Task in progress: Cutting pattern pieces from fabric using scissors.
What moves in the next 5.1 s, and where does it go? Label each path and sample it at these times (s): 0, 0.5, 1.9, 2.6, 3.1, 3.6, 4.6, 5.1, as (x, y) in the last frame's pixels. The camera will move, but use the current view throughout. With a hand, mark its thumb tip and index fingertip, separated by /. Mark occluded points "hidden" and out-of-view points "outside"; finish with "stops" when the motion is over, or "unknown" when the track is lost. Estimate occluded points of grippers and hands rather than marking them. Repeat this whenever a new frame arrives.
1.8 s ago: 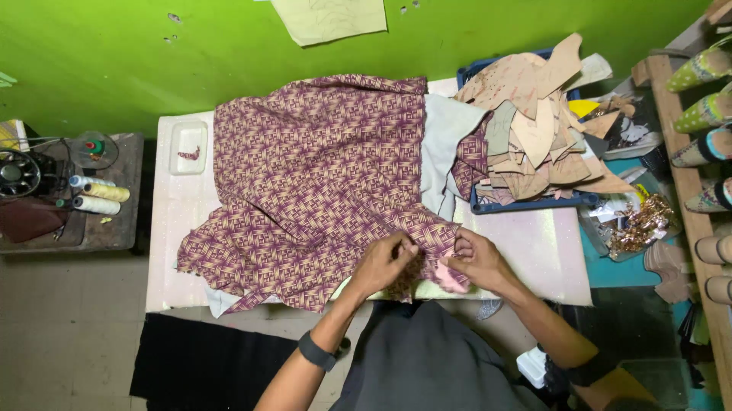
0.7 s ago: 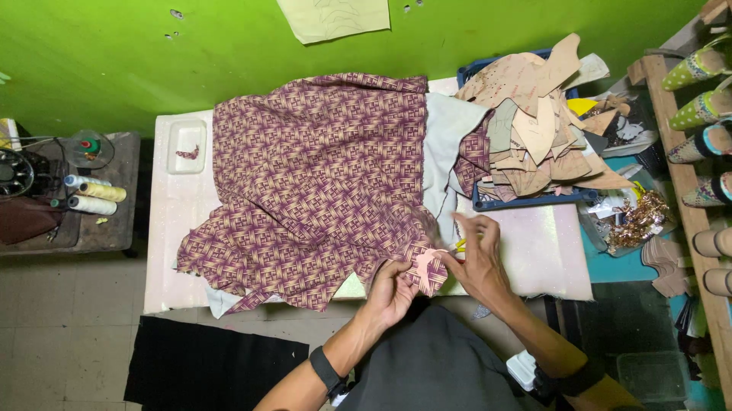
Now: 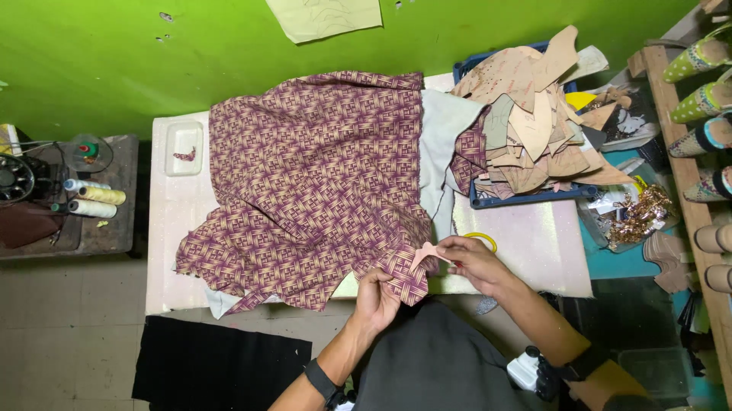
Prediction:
purple patterned fabric: (323, 187) (328, 188) (321, 188) (322, 190) (311, 192) (314, 191) (304, 190) (307, 183)
small pink pattern template: (427, 252) (428, 248) (433, 250) (436, 223) (411, 199) (416, 239) (360, 252) (357, 242)
left hand: (389, 275)/(400, 261) (383, 258)/(411, 256) (408, 236)/(408, 236) (429, 209)/(422, 201) (376, 237)/(406, 222) (373, 255)/(376, 240) (347, 254)/(358, 247) (351, 250)/(356, 231)
right hand: (443, 250)/(440, 248) (444, 244)/(438, 246) (447, 244)/(444, 236) (453, 224)/(449, 218) (428, 202)/(427, 196) (432, 234)/(430, 229) (372, 246)/(369, 242) (369, 240)/(370, 236)

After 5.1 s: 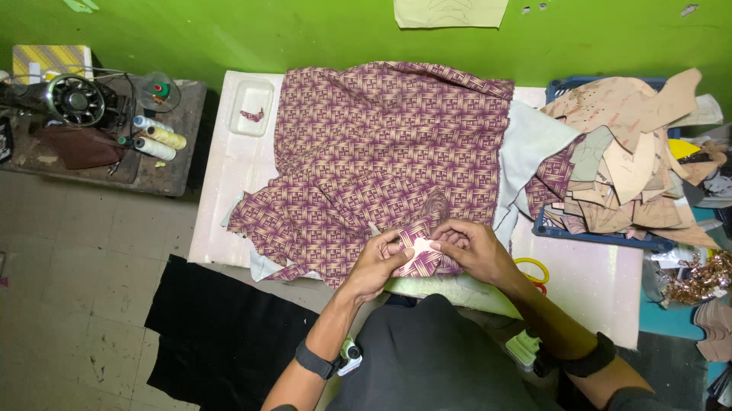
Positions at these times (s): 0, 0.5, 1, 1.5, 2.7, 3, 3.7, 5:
small pink pattern template: (420, 245) (424, 243) (424, 245) (423, 240) (436, 236) (436, 235) (439, 237) (452, 235)
left hand: (414, 253)/(420, 234) (413, 249)/(417, 234) (409, 244)/(418, 242) (418, 247)/(417, 231) (427, 240)/(430, 235) (428, 241)/(429, 237) (433, 245)/(430, 241) (447, 249)/(449, 239)
right hand: (434, 247)/(434, 242) (444, 244)/(445, 243) (446, 245)/(438, 235) (441, 242)/(445, 234) (459, 230)/(466, 212) (466, 227)/(467, 214) (463, 228)/(471, 213) (476, 228)/(487, 215)

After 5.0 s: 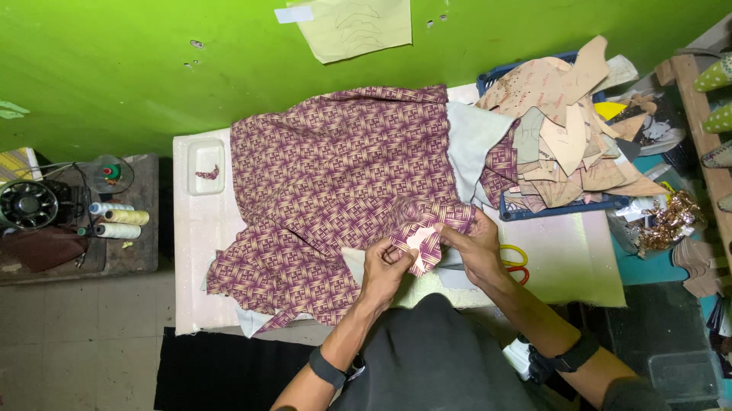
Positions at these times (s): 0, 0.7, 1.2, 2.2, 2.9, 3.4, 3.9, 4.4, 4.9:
small pink pattern template: (419, 237) (417, 239) (421, 242) (408, 235) (392, 212) stops
orange and yellow handled scissors: (494, 266) (494, 266) (494, 266) (480, 272) (478, 265) (446, 275) stops
left hand: (417, 251)/(416, 242) (411, 255)/(384, 228) (417, 259)/(416, 233) (410, 253)/(404, 226) (397, 230)/(386, 203) stops
right hand: (439, 225)/(446, 211) (433, 231)/(441, 211) (435, 233)/(441, 212) (508, 271)/(503, 260) (478, 286)/(484, 282) (457, 296)/(452, 299) (446, 294)/(456, 297) stops

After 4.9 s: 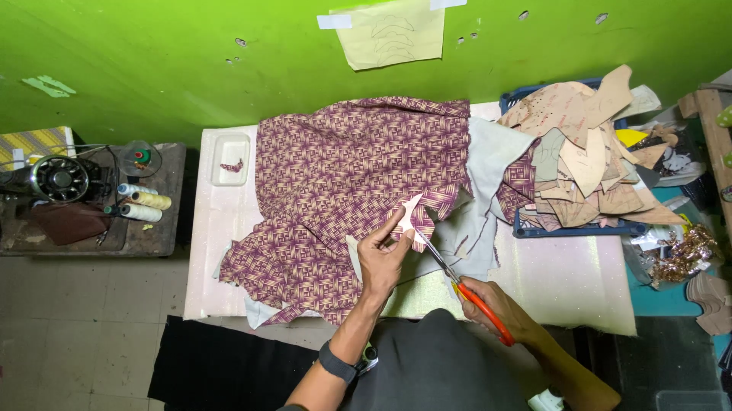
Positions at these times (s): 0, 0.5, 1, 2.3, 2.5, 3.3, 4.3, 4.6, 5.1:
small pink pattern template: (408, 215) (408, 216) (409, 218) (411, 219) (412, 219) (418, 222) (422, 224) stops
left hand: (412, 233)/(401, 207) (412, 234)/(401, 207) (414, 236)/(403, 209) (416, 238)/(404, 210) (416, 238)/(403, 210) (421, 242)/(410, 214) (424, 243)/(413, 214) stops
right hand: (455, 299)/(470, 309) (462, 304)/(472, 309) (459, 303)/(474, 312) (459, 306)/(469, 310) (454, 302)/(470, 309) (460, 301)/(466, 307) (459, 304)/(461, 301) stops

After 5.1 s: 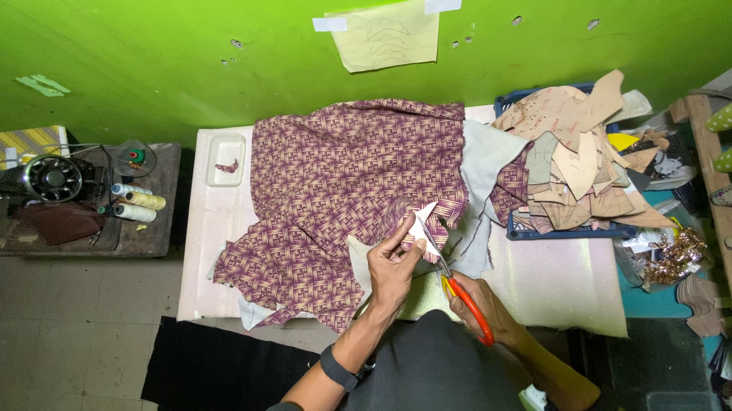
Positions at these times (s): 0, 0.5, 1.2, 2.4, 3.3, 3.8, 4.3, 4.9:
small pink pattern template: (421, 223) (421, 223) (425, 224) (397, 241) (386, 243) (415, 275) (404, 276) (405, 253)
orange and yellow handled scissors: (448, 274) (447, 273) (448, 271) (486, 298) (473, 291) (469, 248) (426, 255) (430, 230)
left hand: (423, 244)/(412, 214) (424, 243)/(413, 216) (429, 244)/(416, 215) (389, 255)/(398, 230) (377, 256)/(389, 232) (400, 285)/(422, 262) (391, 290)/(414, 268) (399, 265)/(390, 240)
right hand: (454, 301)/(454, 300) (451, 296)/(453, 295) (450, 294)/(446, 288) (485, 317)/(496, 316) (482, 331)/(478, 296) (442, 268)/(451, 235) (419, 280)/(430, 252) (419, 257)/(437, 243)

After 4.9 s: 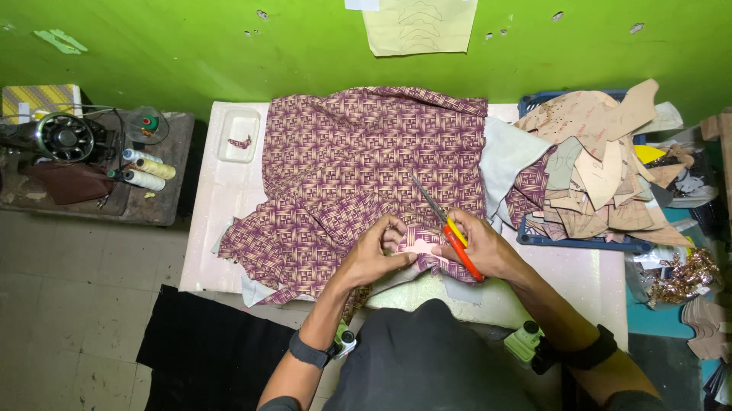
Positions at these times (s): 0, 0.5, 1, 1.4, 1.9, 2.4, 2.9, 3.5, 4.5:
orange and yellow handled scissors: (447, 226) (442, 223) (444, 220) (456, 222) (460, 221) (465, 217) (476, 225) (458, 226) (463, 237)
left hand: (412, 258)/(405, 233) (425, 254)/(398, 222) (421, 258)/(427, 243) (416, 258)/(425, 240) (417, 258)/(426, 238) (417, 261)/(427, 241) (420, 256)/(425, 236) (421, 249)/(430, 236) (419, 238)/(410, 215)

